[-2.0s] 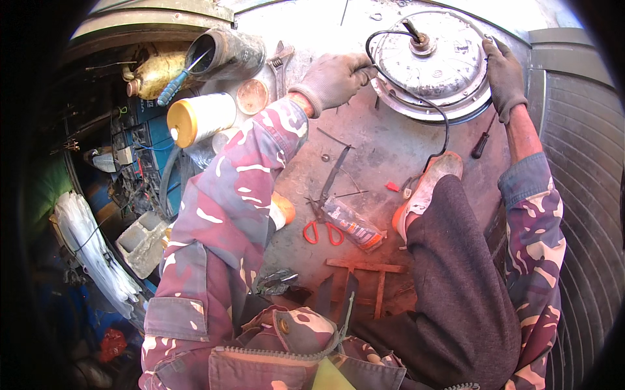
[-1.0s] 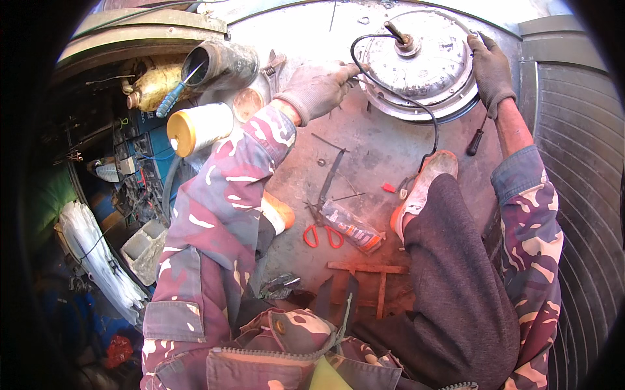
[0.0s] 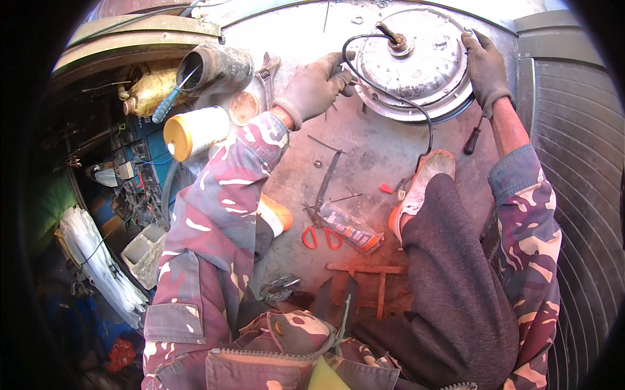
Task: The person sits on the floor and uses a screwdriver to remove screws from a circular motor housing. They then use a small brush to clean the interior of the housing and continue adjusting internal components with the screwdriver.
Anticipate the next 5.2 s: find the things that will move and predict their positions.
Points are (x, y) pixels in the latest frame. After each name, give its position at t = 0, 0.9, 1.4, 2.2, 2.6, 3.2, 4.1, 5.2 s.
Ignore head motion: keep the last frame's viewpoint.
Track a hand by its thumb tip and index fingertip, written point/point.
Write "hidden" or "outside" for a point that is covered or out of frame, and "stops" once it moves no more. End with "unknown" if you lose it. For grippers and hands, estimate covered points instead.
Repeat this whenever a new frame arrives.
left hand: (347, 73)/(350, 67) (345, 85)/(352, 72) (354, 84)/(361, 73) (339, 89)/(349, 77) (341, 89)/(351, 74) (338, 70)/(336, 92) (346, 69)/(346, 95) (336, 71)/(326, 96)
right hand: (464, 33)/(468, 31) (458, 105)/(452, 103) (473, 27)/(470, 21) (434, 14)/(447, 14) stops

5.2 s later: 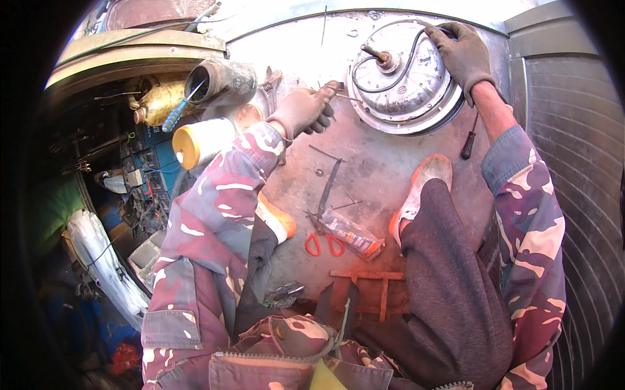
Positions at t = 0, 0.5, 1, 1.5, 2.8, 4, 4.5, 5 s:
left hand: (337, 86)/(328, 110) (348, 95)/(344, 94) (340, 81)/(343, 115) (348, 91)/(360, 110) (345, 91)/(342, 112) (341, 107)/(338, 120) (342, 101)/(323, 107) (340, 90)/(348, 119)

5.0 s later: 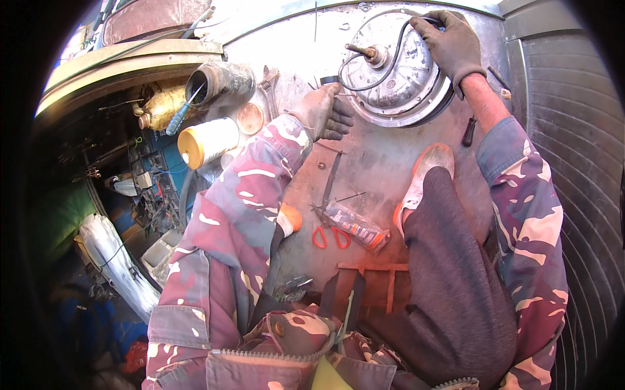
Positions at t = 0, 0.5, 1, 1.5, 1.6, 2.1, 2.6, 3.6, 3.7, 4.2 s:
left hand: (336, 85)/(347, 113) (342, 86)/(345, 105) (343, 90)/(340, 90) (345, 88)/(339, 88) (347, 91)/(339, 87) (347, 99)/(338, 91) (341, 80)/(356, 102) (337, 101)/(337, 94) (338, 101)/(336, 95) (341, 98)/(329, 88)

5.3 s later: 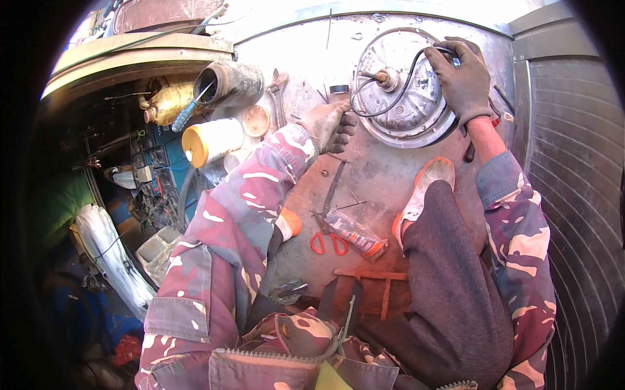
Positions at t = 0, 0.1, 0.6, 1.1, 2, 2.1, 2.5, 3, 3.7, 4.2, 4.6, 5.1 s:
round silver hub motor with black cable: (410, 88) (411, 87) (409, 86) (407, 86) (404, 85) (404, 86) (405, 86) (406, 91) (431, 85) (433, 89) stops
thin metal hex key: (356, 110) (357, 112) hidden hidden (358, 115) (357, 114) (352, 111) (319, 134) (312, 182) hidden hidden hidden
left hand: (349, 100)/(351, 122) (349, 102)/(350, 120) (353, 113)/(343, 106) (349, 95)/(370, 124) (351, 124)/(343, 127) (347, 123)/(341, 120) (350, 118)/(340, 117) (313, 139)/(311, 149) (315, 186)/(301, 186) (323, 170)/(311, 172) (320, 159)/(319, 164) (359, 85)/(367, 93)
right hand: (428, 50)/(440, 46) (429, 50)/(442, 46) (433, 49)/(444, 45) (435, 52)/(447, 47) (430, 56)/(437, 44) (430, 56)/(438, 45) (428, 55)/(436, 44) (430, 49)/(435, 38) (478, 54)/(475, 48) (480, 63)/(477, 55) (476, 63)/(473, 54) (474, 64)/(471, 54)

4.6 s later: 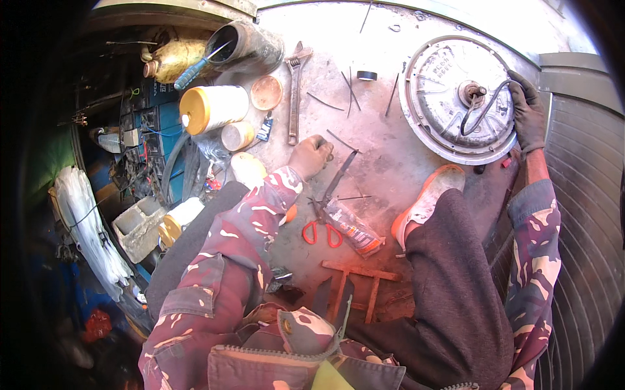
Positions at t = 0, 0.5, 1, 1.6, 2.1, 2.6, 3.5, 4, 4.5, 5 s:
thin metal hex key: hidden hidden hidden hidden (317, 167) (317, 167) (320, 152) (323, 155) (327, 153) (330, 145)
left hand: (333, 144)/(330, 150) (401, 76)/(404, 86) (408, 73)/(408, 82) (409, 75)/(398, 84) (308, 155)/(303, 148) (310, 172)/(302, 168) (314, 159)/(306, 154) (316, 158)/(308, 157) (318, 162)/(312, 158) (323, 153)/(323, 151)

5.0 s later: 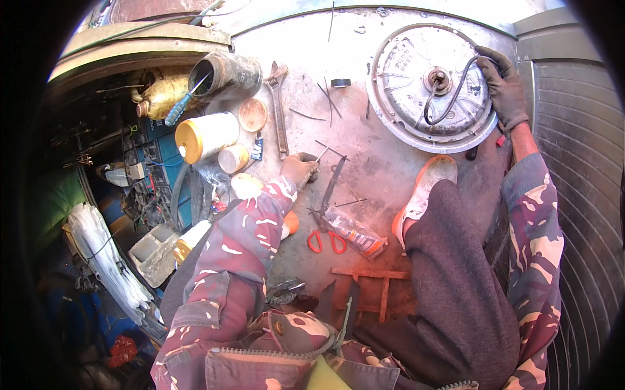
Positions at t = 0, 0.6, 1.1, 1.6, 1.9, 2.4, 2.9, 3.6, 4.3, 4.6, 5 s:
thin metal hex key: (321, 154) (355, 80) (365, 72) (368, 74) (369, 74) (381, 75) (379, 76) (380, 75) (380, 78) (391, 80) (383, 74)
left hand: (316, 163)/(316, 161) (341, 91)/(336, 89) (350, 79)/(346, 79) (351, 78)/(346, 76) (350, 77)/(347, 73) (362, 71)/(364, 64) (362, 73)/(359, 65) (362, 77)/(360, 67) (361, 73)/(355, 64) (365, 80)/(371, 72) (369, 69)/(341, 73)

